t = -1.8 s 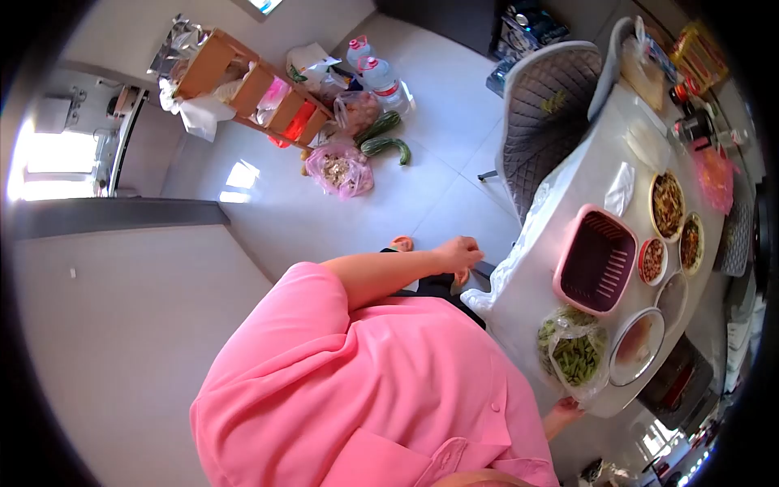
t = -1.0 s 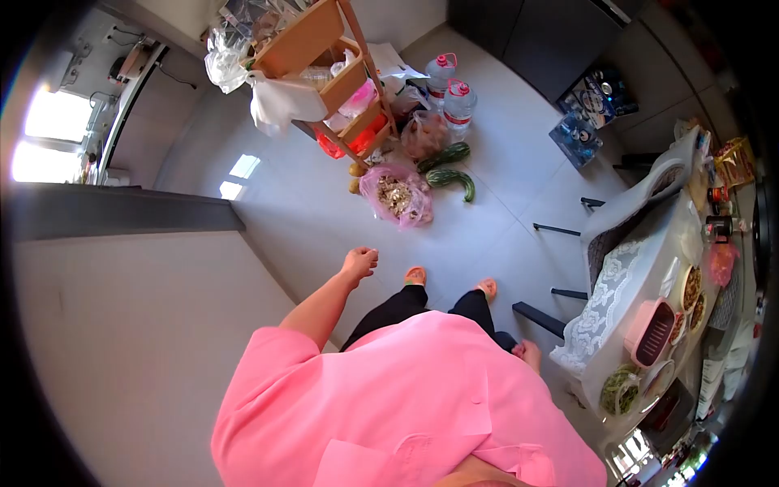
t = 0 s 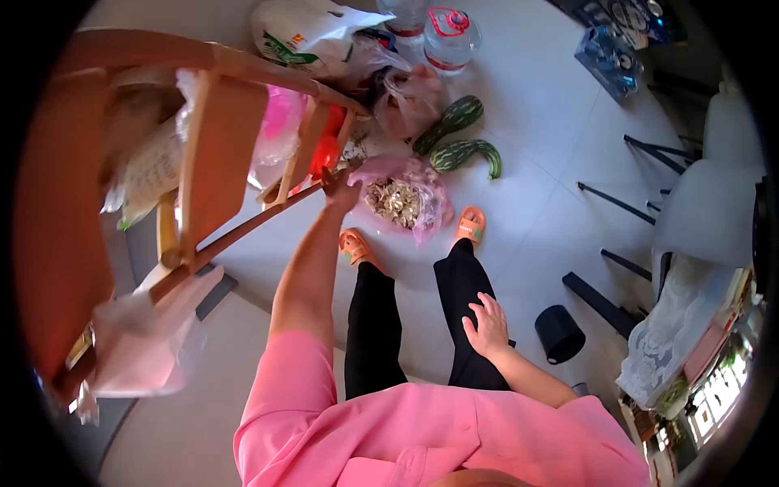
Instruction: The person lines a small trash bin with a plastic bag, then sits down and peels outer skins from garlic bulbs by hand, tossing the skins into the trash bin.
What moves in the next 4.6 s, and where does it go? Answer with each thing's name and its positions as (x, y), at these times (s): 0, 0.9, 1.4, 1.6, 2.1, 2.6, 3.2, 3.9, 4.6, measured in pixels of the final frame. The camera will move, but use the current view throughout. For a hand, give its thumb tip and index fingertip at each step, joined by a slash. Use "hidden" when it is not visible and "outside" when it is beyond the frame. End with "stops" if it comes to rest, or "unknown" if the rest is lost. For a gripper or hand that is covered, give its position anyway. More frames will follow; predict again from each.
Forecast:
red plastic bag: (326, 153) (468, 250) (511, 272) (505, 284) (594, 418) (528, 482) (586, 463) (606, 483) (560, 420)
left hand: (359, 183)/(347, 167) (460, 351)/(472, 325) (449, 249)/(465, 239) (457, 265)/(470, 248) (553, 396)/(568, 357) (484, 440)/(499, 415) (564, 474)/(582, 448) (606, 467)/(612, 467) (565, 405)/(564, 398)
right hand: (465, 320)/(473, 306) (500, 240)/(474, 236) (551, 278)/(537, 262) (562, 282)/(555, 273) (632, 366)/(616, 364) (585, 464)/(573, 461) (550, 473)/(560, 465) (577, 486)/(584, 486) (549, 434)/(541, 431)

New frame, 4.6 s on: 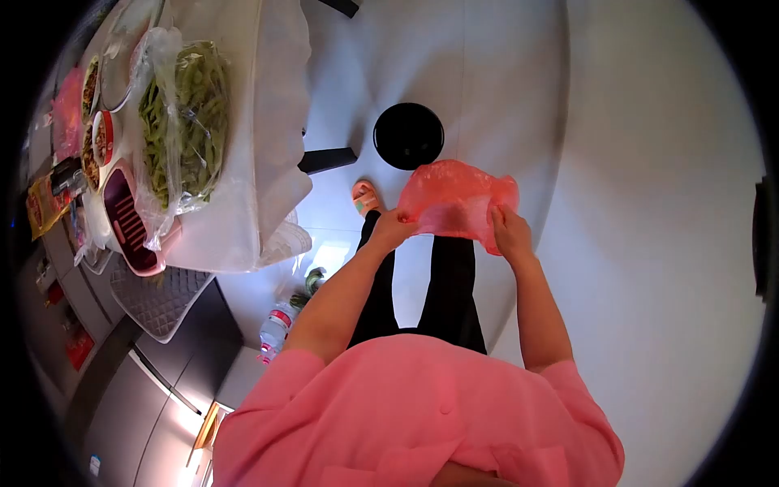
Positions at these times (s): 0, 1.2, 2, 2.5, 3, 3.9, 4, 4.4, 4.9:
red plastic bag: (456, 202) (412, 138) (416, 141) (407, 128) (405, 136) (421, 145) (423, 149) (423, 150) (421, 134)
small black trash bin: (408, 135) (408, 135) (408, 135) (408, 135) (408, 135) (408, 135) (408, 135) (424, 149) (421, 134)
left hand: (414, 223)/(411, 219) (353, 183)/(367, 191) (403, 169)/(404, 166) (380, 156)/(364, 145) (371, 156)/(366, 147) (392, 178)/(394, 175) (396, 181)/(398, 179) (391, 168)/(396, 166) (401, 148)/(384, 140)
right hand: (494, 209)/(496, 215) (410, 172)/(410, 157) (416, 126)/(418, 115) (434, 117)/(431, 103) (424, 101)/(430, 106) (465, 145)/(459, 148) (468, 152)/(462, 153) (461, 141)/(455, 145) (444, 132)/(450, 115)

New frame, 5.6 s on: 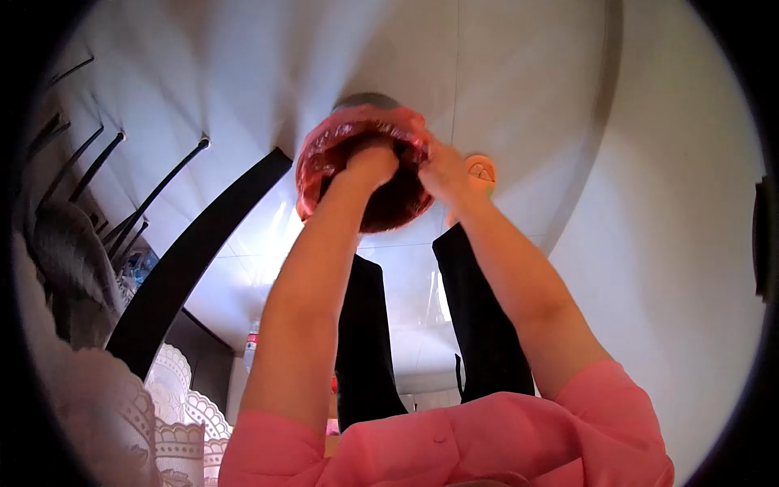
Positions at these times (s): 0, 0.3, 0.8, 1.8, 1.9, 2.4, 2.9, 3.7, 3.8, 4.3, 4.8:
red plastic bag: (363, 164) (363, 182) (369, 189) (471, 297) (485, 361) (536, 400) hidden hidden hidden hidden outside
small black trash bin: (364, 159) (369, 173) (374, 179) (474, 309) (491, 361) (540, 373) hidden hidden hidden hidden (269, 477)
pink and purple colander basket: hidden hidden hidden hidden hidden hidden hidden hidden (73, 407) (71, 374) (225, 477)
left hand: (390, 141)/(395, 130) (387, 168)/(380, 152) (365, 169)/(362, 158) (343, 474)/(329, 454) outside/(300, 485) outside unknown
right hand: (426, 163)/(417, 126) (425, 181)/(419, 141) (430, 198)/(423, 158) (574, 311)/(576, 264) (605, 351)/(611, 309) (649, 374)/(655, 326) unknown

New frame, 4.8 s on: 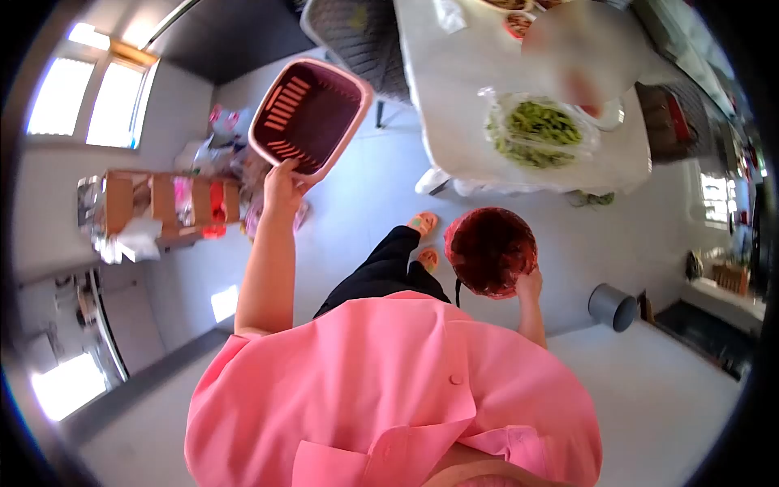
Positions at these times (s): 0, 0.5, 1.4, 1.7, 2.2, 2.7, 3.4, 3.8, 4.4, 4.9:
red plastic bag: (491, 252) (392, 233) (318, 193) (321, 184) (314, 180) stops
small black trash bin: (491, 252) (396, 233) (323, 195) (327, 184) (321, 180) stops
pink and purple colander basket: (310, 118) (254, 278) (270, 265) (280, 260) (274, 260) (269, 266) stops
left hand: (295, 159)/(298, 155) (253, 304)/(254, 304) (261, 281)/(260, 278) (270, 274)/(270, 271) (266, 272)/(268, 272) (267, 279)/(268, 276) (261, 256)/(251, 253) (279, 236)/(278, 232) (282, 244)/(283, 243) (284, 239)/(281, 238)
right hand: (525, 263)/(527, 261) (429, 228)/(432, 224) (331, 207)/(339, 204) (337, 196)/(342, 192) (329, 187)/(340, 188) (292, 216)/(290, 213) (293, 219)/(290, 207) (278, 223)/(265, 207) (280, 221)/(275, 221) (274, 216)/(275, 214)

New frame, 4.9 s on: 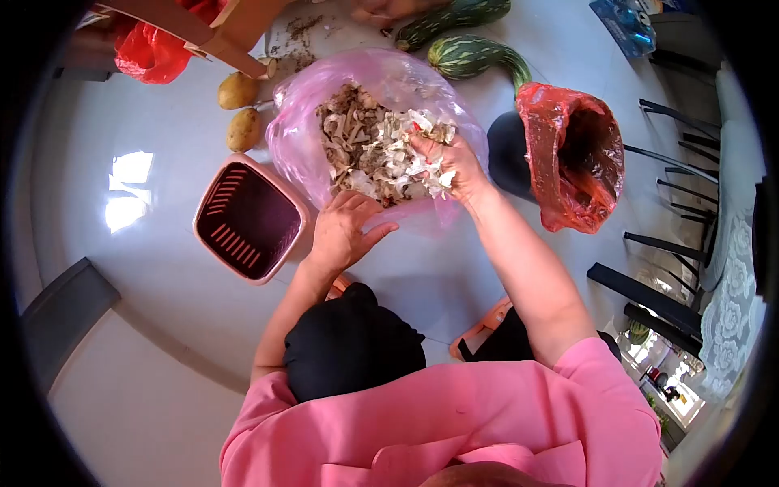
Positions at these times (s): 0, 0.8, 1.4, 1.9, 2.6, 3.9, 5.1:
handful of dry garlic skins: (415, 151) (603, 160) (585, 155) (571, 154) hidden hidden hidden
small red knife: (416, 128) hidden hidden (582, 145) hidden (389, 202) (301, 207)
left hand: (392, 228)/(377, 211) (393, 215)/(385, 204) (396, 219)/(391, 209) (399, 220)/(394, 210) (380, 203)/(374, 195) (376, 209)/(366, 214) (321, 159)/(315, 139)
right hand: (417, 139)/(409, 129) (617, 155)/(611, 146) (592, 143)/(588, 137) (595, 140)/(580, 140) (569, 139)/(578, 140) (449, 186)/(449, 179) (356, 179)/(336, 136)

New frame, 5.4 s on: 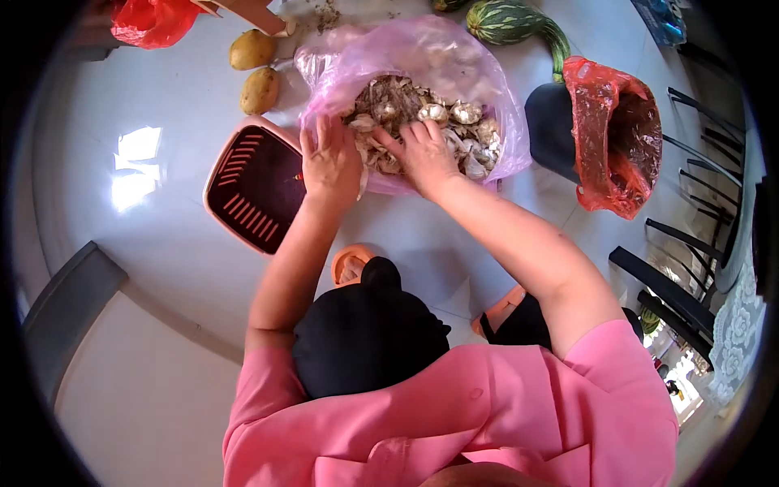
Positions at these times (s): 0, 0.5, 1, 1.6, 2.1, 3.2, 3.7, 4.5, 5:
pink plastic bag of garlic: (414, 107) (416, 116) (424, 114) (430, 120) (447, 128) (439, 150) stops
dry garlic stalk scraps: hidden (401, 112) (637, 128) hidden hidden hidden hidden hidden hidden
garlic bulb: hidden hidden (447, 145) (447, 145) (447, 145) (463, 149) (454, 159) (436, 169) (437, 162)
left hand: (353, 155)/(346, 128) (364, 194)/(353, 173) (396, 157)/(394, 150) (460, 212)/(464, 190) (467, 241)/(475, 237) (465, 206)/(453, 179) (467, 177)/(460, 147) (420, 173)/(433, 159) (426, 158)/(434, 160)
right hand: (407, 155)/(379, 127) (422, 104)/(414, 98) (654, 120)/(647, 107) (616, 132)/(615, 120) (536, 152)/(538, 137) (484, 154)/(483, 147) (472, 165)/(476, 148) (437, 175)/(441, 161) (451, 154)/(448, 148)

